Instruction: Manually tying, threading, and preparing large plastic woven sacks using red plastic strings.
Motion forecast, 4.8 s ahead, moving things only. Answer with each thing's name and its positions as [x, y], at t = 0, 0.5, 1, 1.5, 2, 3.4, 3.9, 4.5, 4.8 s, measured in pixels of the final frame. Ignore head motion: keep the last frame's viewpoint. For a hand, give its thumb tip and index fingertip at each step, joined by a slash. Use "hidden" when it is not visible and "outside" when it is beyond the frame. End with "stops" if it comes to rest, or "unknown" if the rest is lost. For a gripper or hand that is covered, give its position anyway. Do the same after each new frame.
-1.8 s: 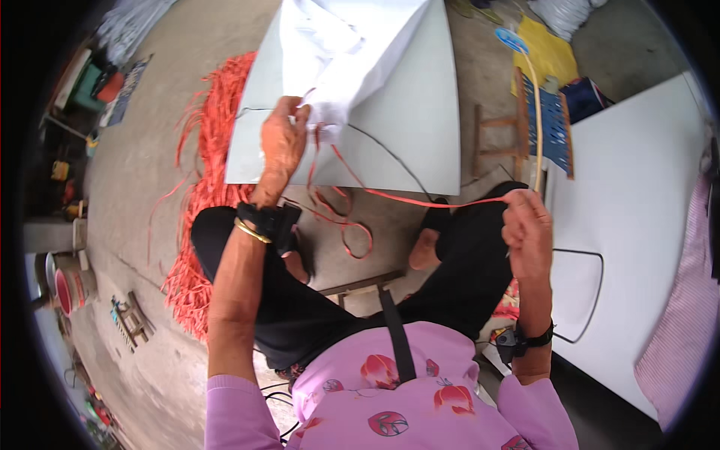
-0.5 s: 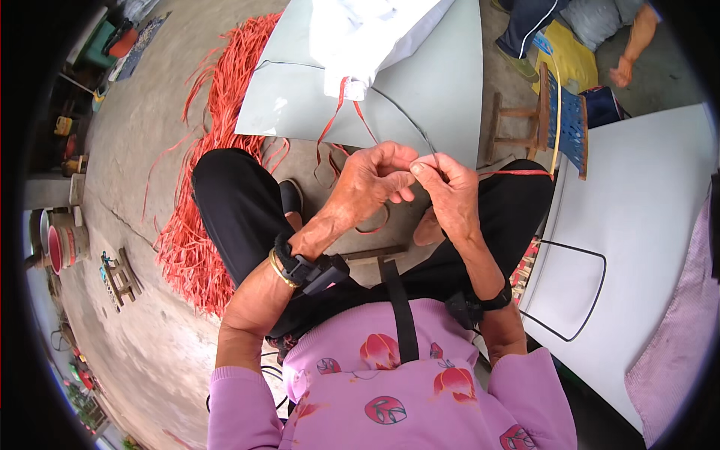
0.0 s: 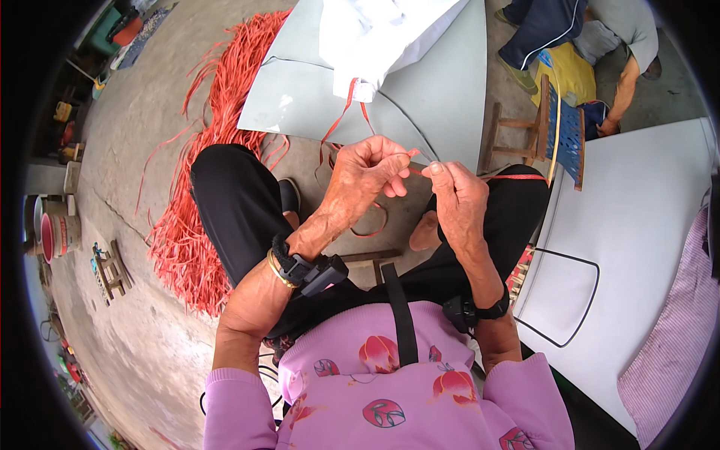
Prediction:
red plastic drawstring: [369, 126] [381, 123] [386, 136] [387, 141] [454, 181] [434, 190] [375, 160] [389, 143] [465, 202]
long metal needle: [421, 168] [430, 163] [439, 159] [465, 145] [559, 188] [534, 278] hidden hidden hidden
left hand: [407, 156]/[408, 159] [417, 160]/[420, 158] [391, 157]/[392, 166] [436, 190]/[437, 172] [411, 232]/[401, 239] [433, 131]/[433, 118] [356, 112]/[342, 115] [391, 135]/[405, 157] [400, 148]/[413, 154]
right hand: [435, 165]/[432, 172] [428, 175]/[431, 188] [436, 160]/[416, 162] [450, 161]/[440, 170] [558, 203]/[545, 220] [532, 288]/[526, 292] [533, 229]/[530, 225] [482, 174]/[455, 168] [538, 159]/[511, 177]

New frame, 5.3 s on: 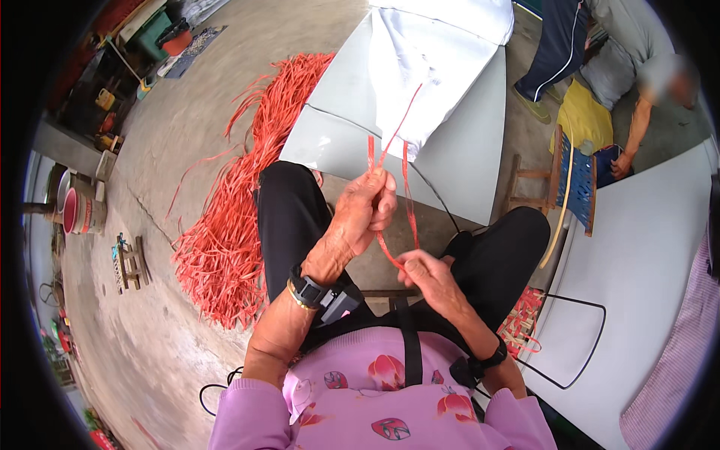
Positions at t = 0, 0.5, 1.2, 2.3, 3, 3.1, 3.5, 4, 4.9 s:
red plastic drawstring: [399, 261] [397, 228] [389, 217] [400, 207] [406, 220] [411, 221] [406, 260] [406, 221] [407, 259]
left hand: [377, 168]/[387, 186] [421, 232]/[422, 253] [429, 228]/[443, 235] [417, 219]/[421, 218] [407, 248]/[397, 245] [406, 239]/[396, 236] [406, 222]/[414, 209] [403, 222]/[400, 225] [351, 174]/[351, 178]
right hand: [407, 260]/[400, 271] [459, 200]/[445, 206] [430, 219]/[425, 219] [440, 212]/[435, 209] [412, 240]/[415, 237] [419, 232]/[421, 232] [421, 220]/[417, 228] [412, 224]/[413, 224] [459, 215]/[459, 212]

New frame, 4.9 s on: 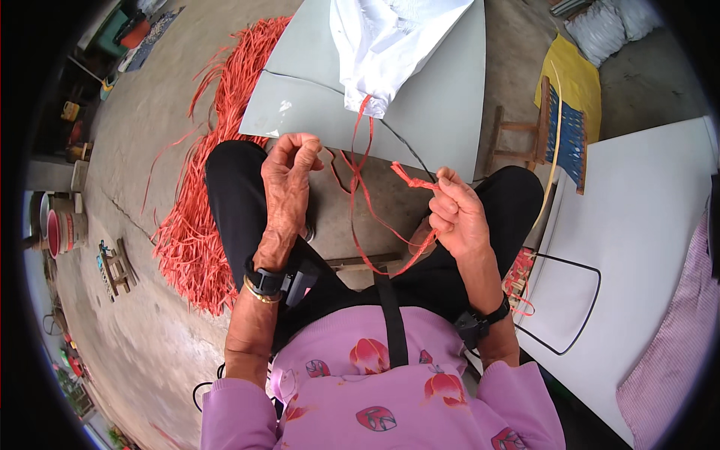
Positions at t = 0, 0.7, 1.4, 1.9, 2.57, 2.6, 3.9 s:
white woven sack: [385, 39] [385, 39] [397, 13] [411, 9] [398, 27] [398, 28] [400, 34]
red plastic drawstring: [388, 231] [400, 206] [352, 162] [393, 130] [415, 141] [416, 145] [414, 160]
left hand: [315, 142]/[317, 145] [392, 192]/[392, 181] [366, 104]/[365, 111] [323, 71]/[324, 87] [360, 94]/[360, 108] [356, 95]/[356, 108] [363, 87]/[363, 90]
right hand: [444, 179]/[444, 175] [413, 183]/[406, 173] [374, 115]/[383, 102] [448, 71]/[444, 78] [431, 83]/[424, 90] [437, 81]/[430, 88] [422, 93]/[435, 100]

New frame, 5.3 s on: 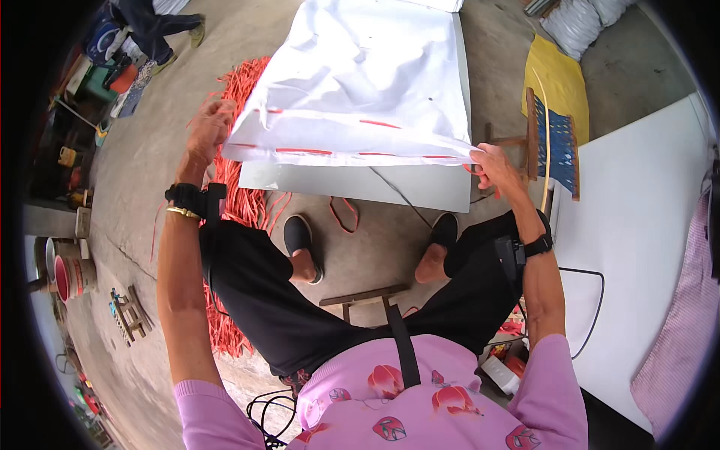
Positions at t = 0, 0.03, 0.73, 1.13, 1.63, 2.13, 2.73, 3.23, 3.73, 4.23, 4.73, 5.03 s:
white woven sack: [369, 81] [366, 82] [373, 85] [367, 88] [367, 92] [358, 107] [362, 118] [366, 116] [358, 104] stops
red plastic drawstring: [377, 154] [377, 151] [407, 164] [382, 163] [394, 150] [439, 203] [448, 206] [403, 187] stops
thin black cord: [388, 183] [388, 183] [388, 183] [388, 183] [388, 183] [388, 183] [433, 186] [471, 189] [378, 161] [295, 143] [236, 134] [305, 146]
left hand: [228, 110]/[228, 112] [224, 104]/[227, 107] [276, 172]/[273, 123] [246, 157]/[245, 150] [219, 157]/[213, 151] [228, 164]/[230, 169] [413, 203]/[418, 190] [416, 199]/[419, 195] [353, 167]/[348, 148] [238, 143]/[249, 147] [266, 132]/[250, 129] [258, 141]/[244, 140]
right hand: [477, 154]/[471, 162] [478, 155]/[473, 164] [474, 157]/[475, 157] [478, 166]/[477, 162] [500, 158]/[494, 157] [435, 233]/[440, 233] [448, 234]/[450, 234] [478, 190]/[474, 186] [446, 202]/[448, 175] [453, 219]/[451, 179] [456, 221]/[454, 178] [450, 224]/[453, 180]

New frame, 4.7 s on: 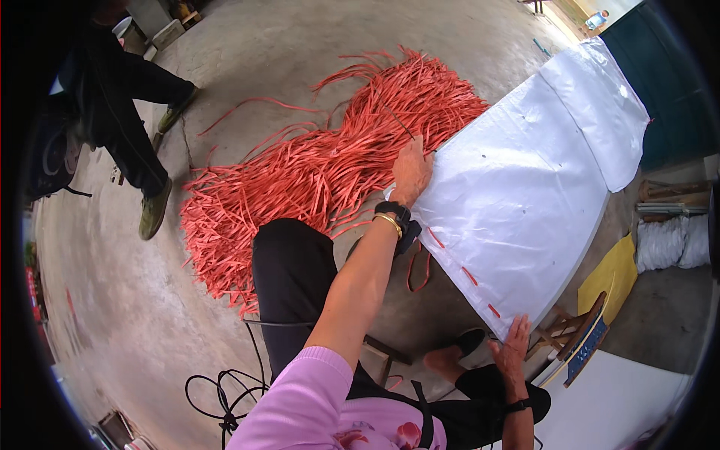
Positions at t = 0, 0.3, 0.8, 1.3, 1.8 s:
thin black cord: [403, 126] [457, 208] [522, 339] [528, 343] [522, 351]
left hand: [431, 155]/[418, 136] [419, 155]/[405, 139] [414, 156]/[400, 148] [388, 153]/[388, 150] [407, 157]/[410, 151]
right hand: [491, 344]/[519, 317] [486, 343]/[516, 317] [521, 337]/[524, 328] [520, 345]/[517, 341] [523, 336]/[518, 339]

